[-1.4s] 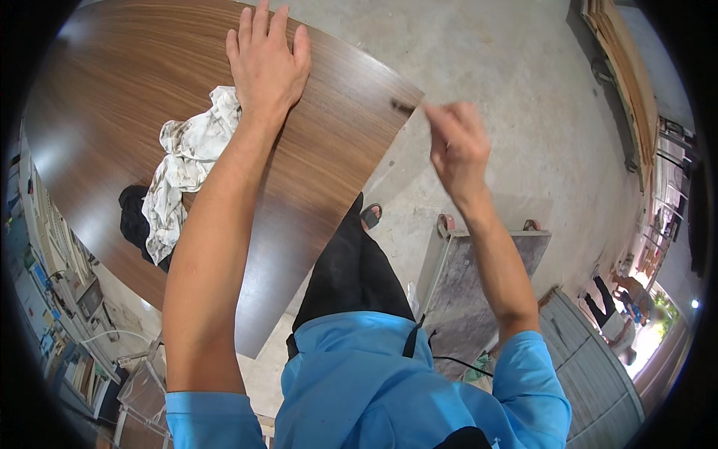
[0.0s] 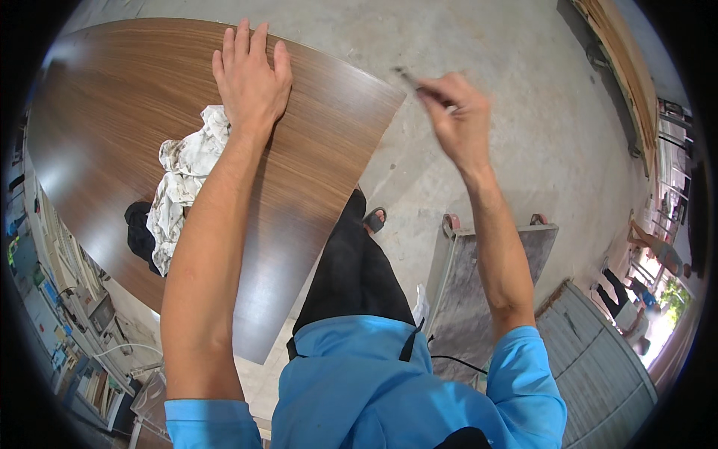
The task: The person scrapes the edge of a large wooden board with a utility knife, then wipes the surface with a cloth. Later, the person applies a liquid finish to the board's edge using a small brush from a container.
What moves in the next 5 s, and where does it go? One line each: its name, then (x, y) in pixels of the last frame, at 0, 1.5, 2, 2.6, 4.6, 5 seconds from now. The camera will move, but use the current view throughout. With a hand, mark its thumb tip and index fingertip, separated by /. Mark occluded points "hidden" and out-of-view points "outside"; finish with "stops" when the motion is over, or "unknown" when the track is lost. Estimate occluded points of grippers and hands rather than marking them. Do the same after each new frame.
dark utility knife blade: (415, 83) (382, 124) (386, 115) (412, 191) (389, 111) (342, 213)
right hand: (423, 96)/(416, 85) (415, 123)/(401, 109) (407, 146)/(392, 126) (420, 208)/(417, 196) (409, 146)/(395, 128) (371, 214)/(354, 203)

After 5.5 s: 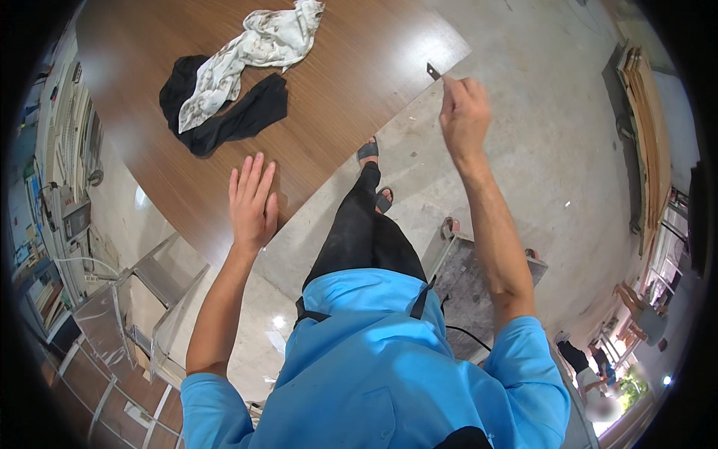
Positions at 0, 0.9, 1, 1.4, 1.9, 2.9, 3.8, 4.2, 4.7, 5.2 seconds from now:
dark utility knife blade: (435, 74) (383, 120) (343, 170) (358, 216) (247, 280) (436, 284) (244, 259) (235, 262) (318, 256) (350, 147)
left hand: (270, 196)/(271, 164) (272, 191)/(268, 161) (269, 189)/(264, 160) (279, 244)/(269, 213) (217, 265)/(222, 256) (275, 241)/(259, 216) (263, 239)/(263, 208) (255, 226)/(257, 200) (307, 174)/(316, 141) (309, 106)/(330, 87)
right hand: (446, 106)/(442, 92) (394, 142)/(388, 131) (357, 185)/(349, 173) (360, 220)/(353, 213) (265, 290)/(251, 282) (431, 290)/(437, 284) (244, 259)/(246, 256) (236, 263)/(239, 260) (318, 253)/(319, 251) (350, 153)/(352, 152)

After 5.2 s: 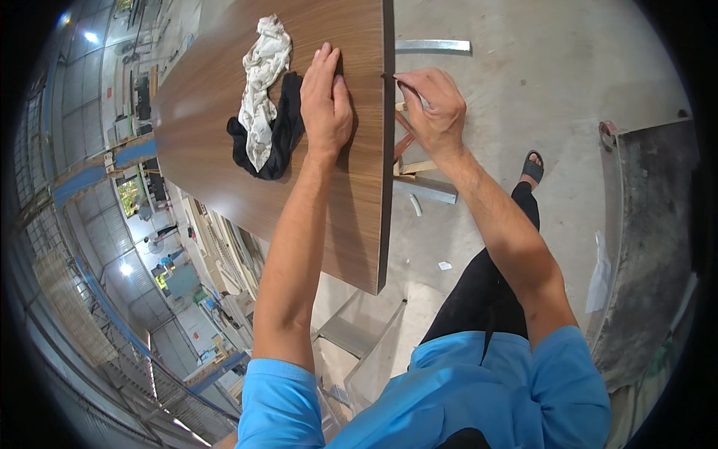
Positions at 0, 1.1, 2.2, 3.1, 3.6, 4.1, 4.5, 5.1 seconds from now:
dark utility knife blade: (398, 79) (382, 90) outside (386, 1) outside outside outside outside
left hand: (338, 78)/(338, 51) (328, 61)/(318, 39) (313, 47)/(311, 27) (311, 59)/(309, 33) (314, 60)/(310, 33) (391, 5)/outside outside outside
right hand: (406, 85)/(403, 81) (413, 101)/(395, 90) outside (397, 1)/outside outside outside outside outside

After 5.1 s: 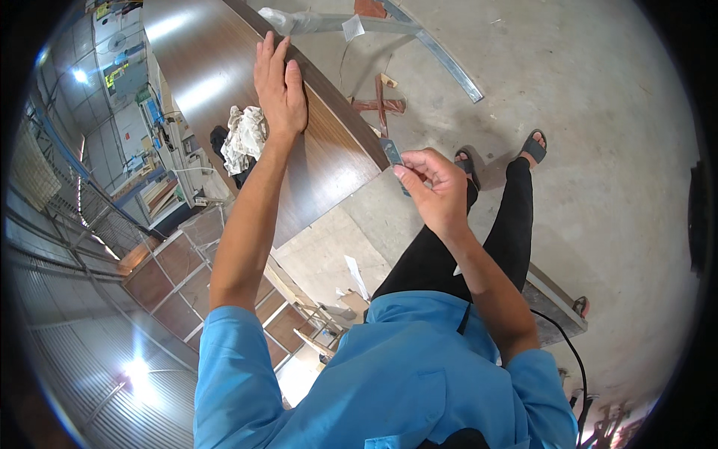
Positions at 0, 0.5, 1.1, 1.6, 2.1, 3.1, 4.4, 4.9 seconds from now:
dark utility knife blade: (394, 159) (409, 162) (392, 170) (397, 163) (419, 153) (403, 173) (471, 102) (329, 79)
right hand: (398, 170)/(399, 161) (407, 167)/(410, 158) (391, 172)/(396, 163) (400, 161)/(403, 158) (412, 156)/(416, 153) (403, 177)/(407, 172) (468, 104)/(472, 103) (344, 76)/(335, 73)

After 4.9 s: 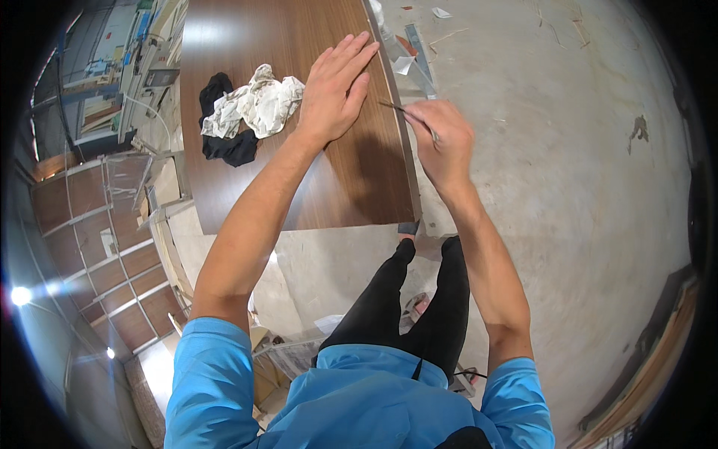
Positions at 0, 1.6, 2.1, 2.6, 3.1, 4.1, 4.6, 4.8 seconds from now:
dark utility knife blade: (399, 109) (488, 184) (429, 9) outside outside (547, 13) outside outside
stained white cloth: (256, 106) (256, 106) (256, 106) (256, 106) (256, 106) (282, 120) outside (320, 38)
black cloth: (224, 143) (224, 143) (224, 143) (224, 143) (224, 143) (242, 151) outside (344, 57)
left hand: (363, 78)/(376, 49) outside outside outside outside (269, 93)/(255, 103) outside (363, 44)/(355, 30)
right hand: (413, 116)/(410, 109) (489, 191)/(491, 189) (439, 19)/(438, 14) outside (403, 25)/(382, 19) (551, 18)/(549, 14) outside outside

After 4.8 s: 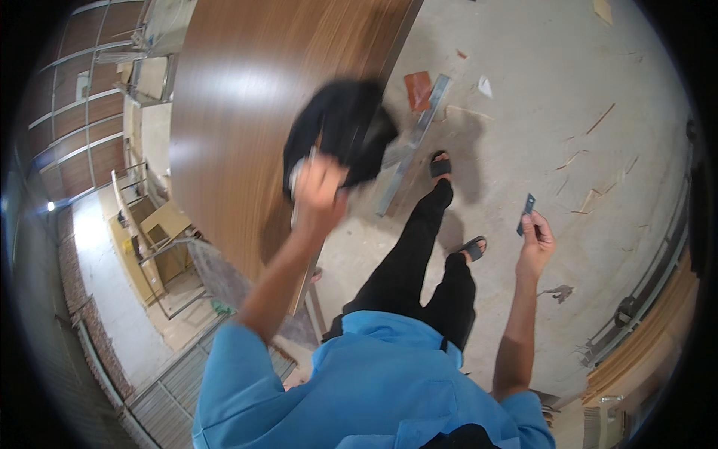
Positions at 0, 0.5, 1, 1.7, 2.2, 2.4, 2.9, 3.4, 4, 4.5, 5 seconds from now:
dark utility knife blade: (526, 213) (511, 222) (524, 217) outside outside outside hidden (418, 9) (490, 96) (497, 7) outside
stained white cloth: (301, 180) (288, 228) outside outside outside outside outside outside outside outside outside
black cloth: (339, 129) (313, 206) outside outside (278, 6) (257, 24) (261, 32) (256, 29) hidden hidden hidden
left hand: (336, 191)/(338, 173) (321, 221)/(323, 208) outside outside outside outside outside outside outside outside outside
right hand: (524, 218)/(526, 212) (511, 229)/(512, 222) (520, 223)/(523, 217) outside unknown

